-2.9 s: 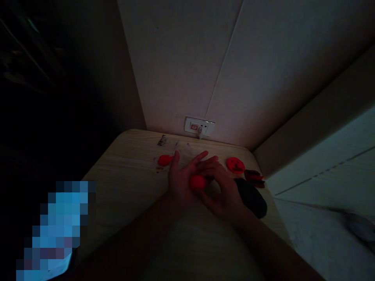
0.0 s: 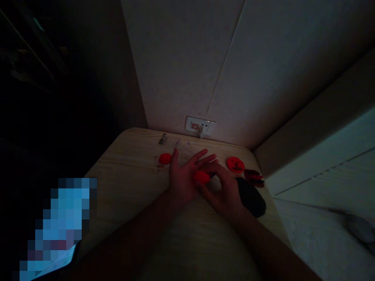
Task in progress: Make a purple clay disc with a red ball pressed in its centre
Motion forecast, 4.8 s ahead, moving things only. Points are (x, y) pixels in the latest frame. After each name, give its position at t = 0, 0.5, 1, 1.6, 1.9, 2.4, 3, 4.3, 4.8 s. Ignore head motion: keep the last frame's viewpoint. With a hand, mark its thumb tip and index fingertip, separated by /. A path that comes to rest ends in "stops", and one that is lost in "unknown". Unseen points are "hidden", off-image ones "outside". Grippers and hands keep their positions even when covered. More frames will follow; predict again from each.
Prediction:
red clay ball: (201, 178) (211, 164) (213, 165) (215, 170) (221, 176) (223, 177) (222, 176) (213, 169) (214, 168)
left hand: (180, 147)/(208, 151) (212, 161)/(212, 160) (215, 165)/(214, 160) (218, 169)/(216, 169) (222, 177)/(222, 173) (222, 177)/(220, 176) (222, 178)/(221, 178) (217, 168)/(217, 169) (216, 166)/(216, 170)
right hand: (198, 181)/(201, 174) (212, 168)/(214, 157) (215, 166)/(211, 157) (205, 178)/(211, 158) (205, 181)/(206, 171) (206, 180)/(208, 171) (206, 181)/(206, 165) (206, 180)/(208, 162) (207, 178)/(210, 158)

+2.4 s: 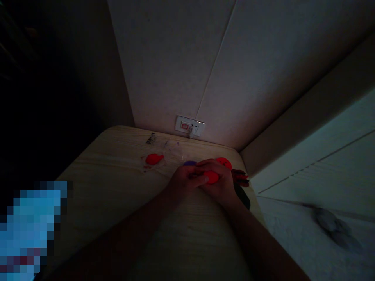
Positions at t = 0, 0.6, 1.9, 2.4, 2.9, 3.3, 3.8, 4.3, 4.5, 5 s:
red clay ball: (211, 177) (210, 176) (201, 170) (203, 169) (206, 177) (209, 176) (207, 176) (208, 174) (203, 170) (202, 167)
left hand: (210, 178)/(209, 177) (210, 178)/(209, 178) (205, 169)/(205, 170) (204, 167)/(205, 170) (207, 172)/(208, 174) (210, 177)/(210, 181) (208, 173)/(210, 176) (210, 175)/(209, 173) (205, 168)/(206, 166) (203, 164)/(203, 164)
right hand: (194, 181)/(196, 171) (194, 182)/(194, 166) (195, 181)/(197, 163) (195, 179)/(199, 159) (192, 186)/(194, 168) (193, 181)/(197, 168) (193, 181)/(192, 164) (194, 178)/(198, 153) (196, 178)/(198, 156) (198, 174)/(201, 161)

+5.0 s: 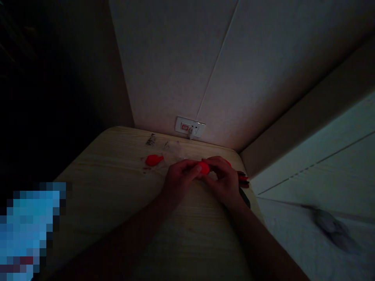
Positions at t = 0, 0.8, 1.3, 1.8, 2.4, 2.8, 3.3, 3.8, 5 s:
red clay ball: (202, 169) (201, 169) (202, 165) (201, 164) (204, 175) (205, 173) (208, 175) (201, 172) (209, 182)
left hand: (203, 166)/(203, 165) (202, 165)/(202, 164) (205, 167)/(201, 156) (206, 169)/(202, 160) (207, 173)/(207, 170) (208, 172)/(209, 174) (212, 177)/(211, 176) (206, 170)/(205, 172) (213, 179)/(213, 182)
right hand: (198, 176)/(202, 162) (197, 177)/(200, 161) (204, 168)/(203, 162) (205, 166)/(205, 162) (195, 182)/(196, 159) (196, 179)/(197, 159) (196, 181)/(198, 167) (195, 181)/(198, 161) (192, 186)/(192, 171)

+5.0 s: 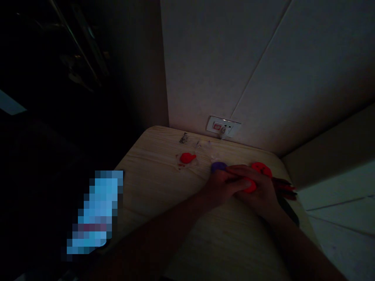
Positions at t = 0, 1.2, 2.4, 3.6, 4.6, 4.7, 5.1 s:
red clay ball: (249, 186) (254, 181) (255, 179) (248, 188) (256, 180) (257, 180) (253, 179)
left hand: (253, 183)/(253, 187) (240, 170)/(240, 181) (237, 169)/(237, 180) (248, 190)/(248, 187) (238, 170)/(237, 179) (238, 170)/(237, 179) (245, 174)/(243, 182)
right hand: (229, 187)/(228, 172) (233, 178)/(232, 173) (235, 176)/(243, 181) (231, 196)/(235, 188) (236, 177)/(242, 181) (236, 177)/(243, 182) (234, 181)/(242, 177)

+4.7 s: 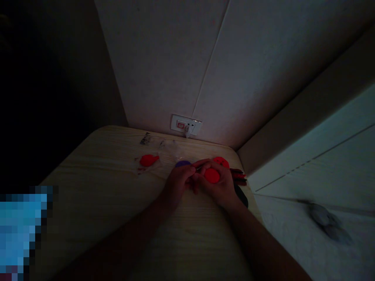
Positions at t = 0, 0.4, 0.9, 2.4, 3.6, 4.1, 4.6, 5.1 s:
red clay ball: (212, 176) (209, 175) (206, 182) (213, 175) (200, 173) (198, 172) (198, 172) (198, 176)
left hand: (197, 168)/(197, 177) (203, 171)/(203, 178) (207, 187)/(208, 183) (198, 169)/(202, 173) (203, 174)/(199, 174) (202, 173)/(199, 173) (201, 172)/(197, 174) (201, 176)/(201, 175)
right hand: (194, 175)/(201, 179) (193, 179)/(200, 174) (190, 191)/(192, 181) (196, 177)/(205, 178) (196, 181)/(201, 167) (195, 179)/(200, 168) (195, 179)/(197, 168) (191, 183)/(193, 169)

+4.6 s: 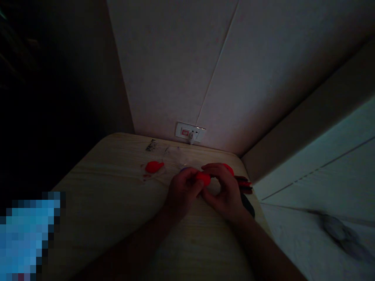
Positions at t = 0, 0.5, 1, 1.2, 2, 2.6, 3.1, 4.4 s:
red clay ball: (203, 180) (204, 184) (211, 188) (218, 184) (218, 183) (206, 179) (205, 173) (202, 171)
left hand: (207, 180)/(202, 181) (206, 184)/(206, 183) (213, 188)/(212, 192) (203, 177)/(204, 188) (204, 177)/(206, 185) (205, 175)/(207, 178) (204, 171)/(206, 168) (205, 172)/(201, 168)
right hand: (200, 187)/(202, 176) (196, 191)/(198, 177) (195, 192)/(194, 177) (201, 182)/(200, 179) (200, 183)/(208, 181) (197, 186)/(199, 165) (203, 180)/(206, 164) (205, 176)/(204, 171)

